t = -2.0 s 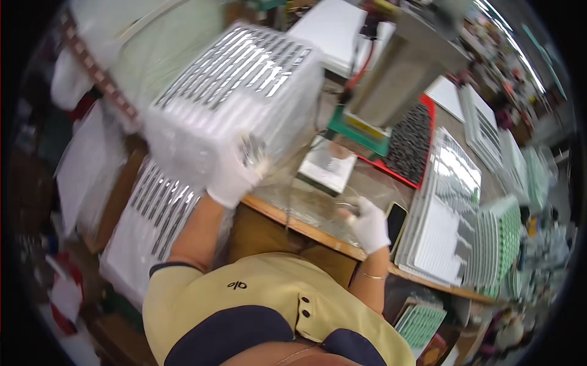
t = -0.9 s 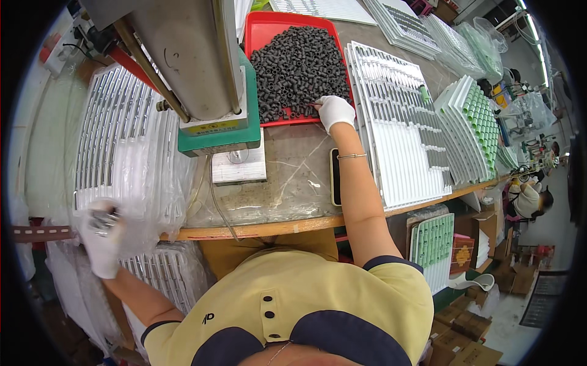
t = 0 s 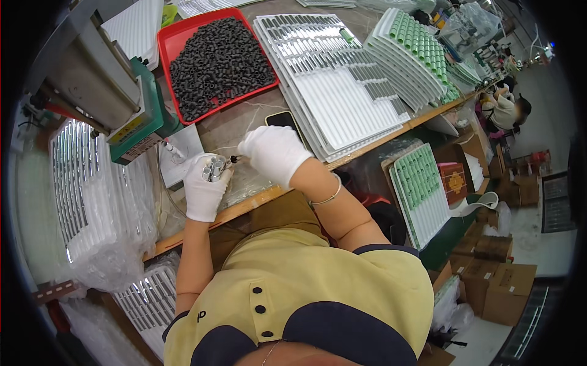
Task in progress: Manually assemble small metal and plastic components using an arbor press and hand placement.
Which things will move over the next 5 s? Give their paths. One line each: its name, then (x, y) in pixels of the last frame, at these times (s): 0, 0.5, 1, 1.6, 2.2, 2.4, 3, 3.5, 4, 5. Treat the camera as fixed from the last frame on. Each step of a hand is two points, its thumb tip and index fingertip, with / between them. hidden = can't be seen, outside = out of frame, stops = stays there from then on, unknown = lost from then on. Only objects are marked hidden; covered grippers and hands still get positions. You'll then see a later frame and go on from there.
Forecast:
metal tweezers: (240, 156) hidden hidden (203, 175) (183, 151) (184, 153) (204, 186) (205, 249) (206, 236) (208, 230)
bunch of shiny silver tubes: (214, 168) (202, 159) (197, 171) (186, 181) (151, 167) (153, 178) (195, 211) (171, 323) (163, 335) (152, 338)
slim silver inner tube: hidden (370, 97) (286, 113) (198, 164) hidden hidden hidden hidden hidden hidden
small black plastic insert: (233, 159) (220, 156) (216, 165) hidden hidden hidden hidden hidden hidden hidden
left hand: (229, 168)/(220, 162) (226, 164)/(218, 153) (220, 174)/(215, 164) (209, 179)/(198, 173) (165, 164)/(160, 161) (166, 180)/(162, 174) (203, 211)/(191, 208) (182, 319)/(173, 317) (174, 334)/(160, 334) (152, 335)/(150, 338)
right hand: (256, 155)/(255, 153) (368, 96)/(381, 97) (288, 109)/(285, 109) (205, 178)/(201, 165) (186, 156)/(190, 149) (183, 158)/(188, 147) (196, 195)/(197, 189) (202, 255)/(195, 252) (204, 241)/(200, 238) (207, 231)/(203, 228)

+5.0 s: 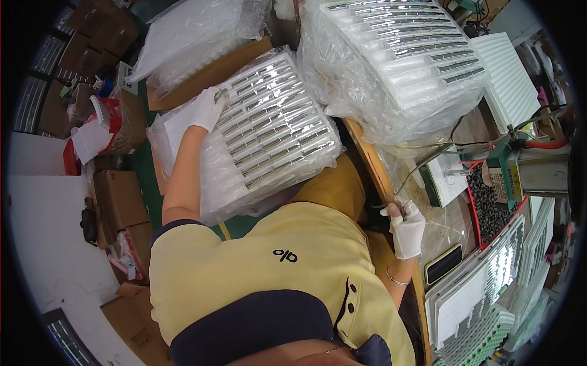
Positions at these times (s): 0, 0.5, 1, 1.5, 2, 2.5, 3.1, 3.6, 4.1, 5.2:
metal tweezers: (390, 206) (395, 206) (413, 217) (420, 234) (429, 239) (426, 233) stops
left hand: (226, 97)/(219, 91) (212, 93)/(210, 94) (231, 94)/(218, 82) (257, 99)/(244, 83) (330, 169)/(336, 166) (307, 167)/(313, 156) (299, 163)/(301, 151) (303, 174)/(311, 154) (299, 171)/(309, 157) (300, 167)/(311, 156)
right hand: (390, 206)/(390, 199) (399, 204)/(398, 199) (412, 214)/(411, 209) (416, 231)/(416, 227) (429, 238)/(424, 231) (421, 233)/(417, 227) (418, 235)/(415, 227) (420, 234)/(414, 229) (420, 235)/(418, 227) (420, 237)/(415, 231)

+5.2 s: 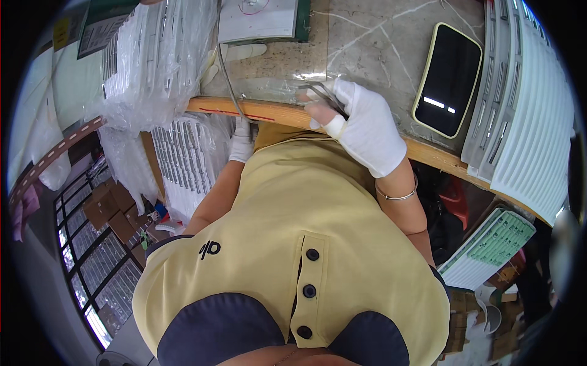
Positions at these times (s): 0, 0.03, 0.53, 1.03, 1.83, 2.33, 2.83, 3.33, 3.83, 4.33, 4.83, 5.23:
left hand: (255, 129)/(252, 113) (255, 127)/(251, 112) (249, 128)/(229, 116) (240, 131)/(222, 121) (250, 135)/(238, 119) (239, 134)/(220, 124) (245, 133)/(232, 117) (251, 132)/(238, 115) (244, 133)/(220, 116) (236, 134)/(212, 119) (246, 132)/(228, 111) (250, 124)/(229, 106)

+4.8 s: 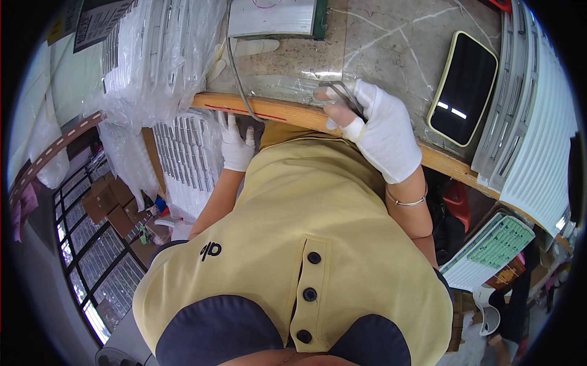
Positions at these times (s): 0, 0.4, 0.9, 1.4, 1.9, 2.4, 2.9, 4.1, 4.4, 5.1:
metal tweezers: (344, 95) (345, 94) (345, 95) (346, 96) (346, 97) (345, 102) (343, 102) (376, 83) (361, 64) outside
shiny silver tube shell: hidden hidden hidden hidden hidden hidden hidden (159, 140) (118, 60) (268, 94)
left hand: (250, 129)/(232, 108) (254, 121)/(232, 103) (257, 125)/(237, 104) (251, 126)/(229, 106) (250, 128)/(224, 111) (245, 137)/(221, 117) (242, 140)/(219, 122) (161, 121)/(148, 113) (122, 57)/(119, 56) (268, 105)/(260, 86)
right hand: (324, 109)/(330, 101) (324, 110)/(330, 103) (324, 111)/(333, 106) (324, 112)/(331, 103) (325, 112)/(329, 101) (329, 114)/(328, 101) (324, 118)/(329, 102) (381, 77)/(355, 76) (364, 65)/(359, 74) outside

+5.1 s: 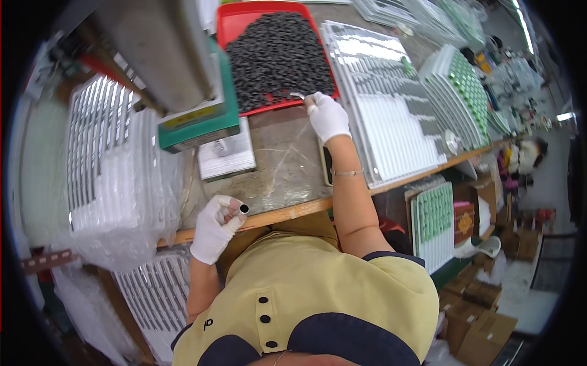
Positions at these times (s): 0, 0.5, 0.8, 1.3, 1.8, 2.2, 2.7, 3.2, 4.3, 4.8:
metal tweezers: (301, 96) (289, 97) (288, 97) (293, 155) (304, 153) (314, 151) (327, 149) (255, 172) (266, 177) (317, 116)
shiny silver tube shell: (241, 210) (242, 178) (245, 161) (269, 161) (285, 161) (282, 159) (264, 165) (244, 171) (243, 194) (89, 186)
slim silver inner tube: hidden hidden hidden hidden hidden (425, 122) (309, 147) (251, 159) hidden hidden
small black plastic insert: hidden hidden hidden (283, 158) (287, 160) (284, 159) (265, 164) hidden hidden hidden
left hand: (243, 218)/(235, 206) (243, 186)/(241, 179) (245, 170)/(241, 162) (273, 167)/(271, 157) (286, 169)/(283, 160) (284, 165)/(280, 152) (267, 171)/(262, 159) (257, 178)/(246, 166) (255, 200)/(245, 188) (90, 188)/(85, 188)
right hand: (308, 100)/(312, 103) (300, 99)/(300, 98) (302, 100)/(299, 99) (307, 156)/(309, 153) (390, 127)/(384, 127) (424, 128)/(429, 128) (314, 149)/(319, 140) (255, 176)/(256, 162) (253, 190)/(250, 174) (315, 118)/(317, 114)

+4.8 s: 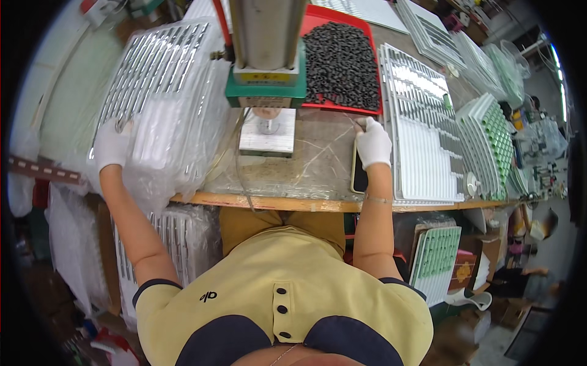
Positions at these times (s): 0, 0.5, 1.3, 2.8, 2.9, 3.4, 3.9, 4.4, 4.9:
metal tweezers: (358, 124) (331, 102) (330, 160) (328, 154) (327, 154) (293, 155) (274, 120) (295, 147) (287, 168)
shiny silver tube shell: (121, 124) (151, 160) (284, 162) (259, 154) (260, 153) (263, 160) (230, 120) (243, 161) hidden
shiny silver tube shell: hidden (170, 153) (304, 160) (281, 155) (283, 153) (283, 154) (258, 121) (257, 155) hidden
slim silver inner tube: hidden hidden hidden (314, 148) (311, 146) (293, 148) hidden hidden hidden
small black plastic insert: hidden hidden (313, 160) (281, 155) (284, 153) hidden hidden hidden hidden
left hand: (122, 127)/(115, 125) (170, 153)/(169, 150) (299, 166)/(295, 158) (281, 162)/(278, 150) (283, 163)/(280, 150) (286, 163)/(279, 150) (243, 119)/(237, 114) (257, 168)/(258, 161) (240, 174)/(239, 156)
right hand: (355, 126)/(357, 123) (340, 102)/(338, 102) (352, 166)/(350, 158) (314, 154)/(321, 142) (309, 154)/(317, 142) (286, 158)/(291, 144) (271, 125)/(277, 117) (279, 151)/(279, 135) (281, 172)/(287, 157)

